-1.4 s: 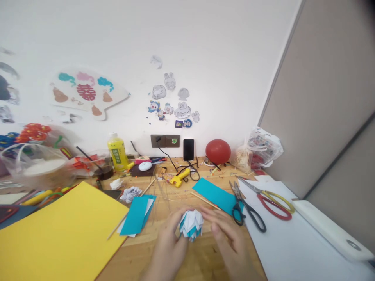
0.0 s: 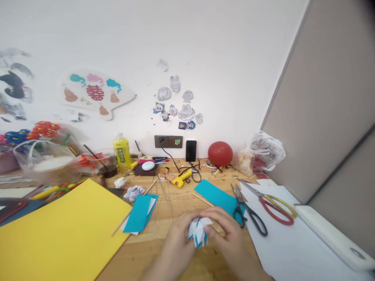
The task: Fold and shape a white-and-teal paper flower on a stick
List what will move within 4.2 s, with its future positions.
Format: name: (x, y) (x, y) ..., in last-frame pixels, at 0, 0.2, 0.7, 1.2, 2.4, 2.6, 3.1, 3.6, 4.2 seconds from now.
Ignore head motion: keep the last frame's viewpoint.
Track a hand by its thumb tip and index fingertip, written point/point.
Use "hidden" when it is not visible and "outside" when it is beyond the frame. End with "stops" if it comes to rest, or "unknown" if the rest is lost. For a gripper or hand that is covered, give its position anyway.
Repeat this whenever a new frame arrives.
white-and-teal paper flower: (199, 232) (200, 229) (200, 231) (194, 226) (195, 227) (194, 225) (194, 225) (195, 225) (186, 220)
left hand: (200, 234)/(206, 216) (201, 231)/(203, 216) (203, 234)/(203, 221) (192, 232)/(197, 215) (193, 234)/(198, 216) (193, 234)/(198, 215) (193, 230)/(196, 213) (194, 229)/(197, 213) (189, 223)/(189, 207)
right hand: (206, 225)/(202, 218) (208, 219)/(206, 216) (211, 224)/(211, 227) (208, 223)/(203, 226) (209, 225)/(204, 228) (209, 223)/(203, 228) (208, 225)/(201, 226) (209, 222)/(202, 224) (201, 248)/(193, 224)

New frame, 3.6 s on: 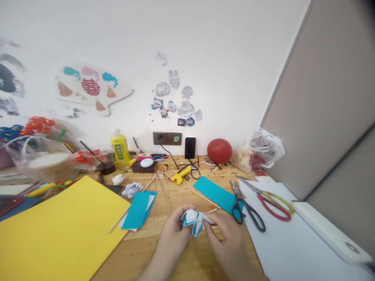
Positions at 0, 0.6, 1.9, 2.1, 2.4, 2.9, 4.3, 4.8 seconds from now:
white-and-teal paper flower: (194, 222) (185, 216) (188, 222) (191, 223) (190, 223) (190, 222) (192, 225) (187, 224)
left hand: (193, 226)/(196, 210) (188, 220)/(188, 204) (187, 232)/(192, 209) (189, 231)/(194, 209) (188, 235)/(193, 209) (184, 234)/(192, 208) (202, 231)/(198, 212) (199, 225)/(196, 218)
right hand: (208, 219)/(201, 220) (200, 245)/(192, 220) (207, 242)/(197, 213) (214, 238)/(202, 213) (209, 242)/(199, 218) (207, 238)/(196, 218) (202, 217)/(196, 217) (201, 216)/(199, 228)

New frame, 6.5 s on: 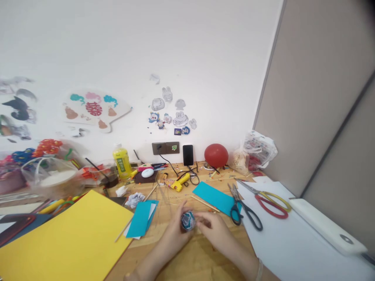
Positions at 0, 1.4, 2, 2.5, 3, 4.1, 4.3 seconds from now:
white-and-teal paper flower: (187, 221) (179, 216) (178, 216) (179, 218) (189, 213) (194, 219) (192, 221)
left hand: (192, 232)/(189, 200) (188, 219)/(185, 209) (187, 216)/(185, 207) (190, 215)/(187, 211) (185, 209)/(191, 201) (195, 217)/(195, 209) (194, 215)/(195, 210)
right hand: (199, 224)/(191, 215) (198, 217)/(194, 224) (204, 211)/(200, 217) (202, 215)/(197, 218) (194, 225)/(192, 208) (198, 212)/(195, 209) (195, 218)/(194, 210)

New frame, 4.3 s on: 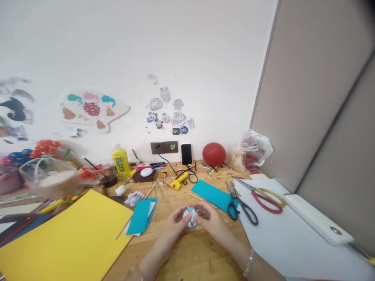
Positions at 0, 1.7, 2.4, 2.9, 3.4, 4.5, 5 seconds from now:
white-and-teal paper flower: (190, 217) (184, 211) (184, 214) (184, 213) (185, 215) stops
short wooden stick: hidden (206, 212) (206, 212) (206, 212) (206, 212) hidden (195, 198)
left hand: (192, 212)/(193, 207) (189, 215)/(187, 202) (186, 218)/(188, 205) (185, 218)/(188, 206) (187, 221)/(189, 207) (189, 224)/(190, 205) (183, 225)/(189, 204)

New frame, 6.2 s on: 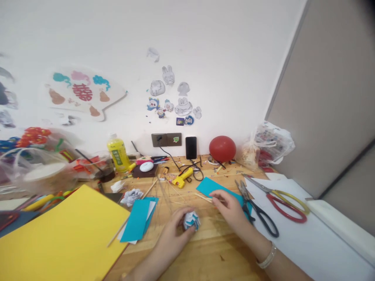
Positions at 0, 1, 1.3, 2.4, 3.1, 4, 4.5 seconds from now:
white-and-teal paper flower: (192, 222) (190, 222) (192, 227) (196, 232) stops
short wooden stick: hidden (213, 220) (206, 209) (199, 228) (198, 223) stops
left hand: (192, 229)/(194, 212) (192, 220)/(193, 212) (194, 220)/(197, 215) (205, 247)/(205, 215) (200, 246)/(202, 216) (199, 239)/(204, 216) (199, 238)/(203, 217)
right hand: (212, 200)/(207, 200) (218, 218)/(220, 222) (208, 207)/(208, 211) (200, 228)/(201, 234) (200, 223)/(195, 227) (198, 221)/(193, 224) (197, 221)/(194, 222)

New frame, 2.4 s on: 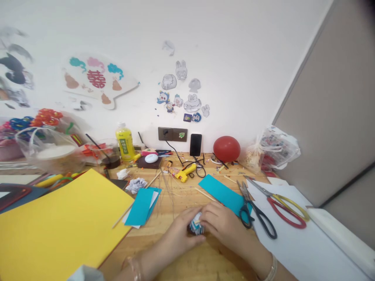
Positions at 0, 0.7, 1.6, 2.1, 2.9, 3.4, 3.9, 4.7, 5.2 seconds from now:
left hand: (204, 239)/(206, 209) (199, 238)/(203, 210) (199, 231)/(205, 210) (199, 230)/(204, 211) (200, 230)/(205, 212) (200, 230)/(206, 215) (199, 229)/(205, 211) (199, 228)/(204, 212) (198, 225)/(202, 207)
right hand: (201, 221)/(201, 226) (201, 216)/(196, 219) (199, 213)/(194, 216) (198, 214)/(195, 215) (199, 215)/(197, 221) (200, 212)/(198, 219) (199, 211)/(199, 219) (201, 210)/(194, 212) (198, 210)/(197, 217)

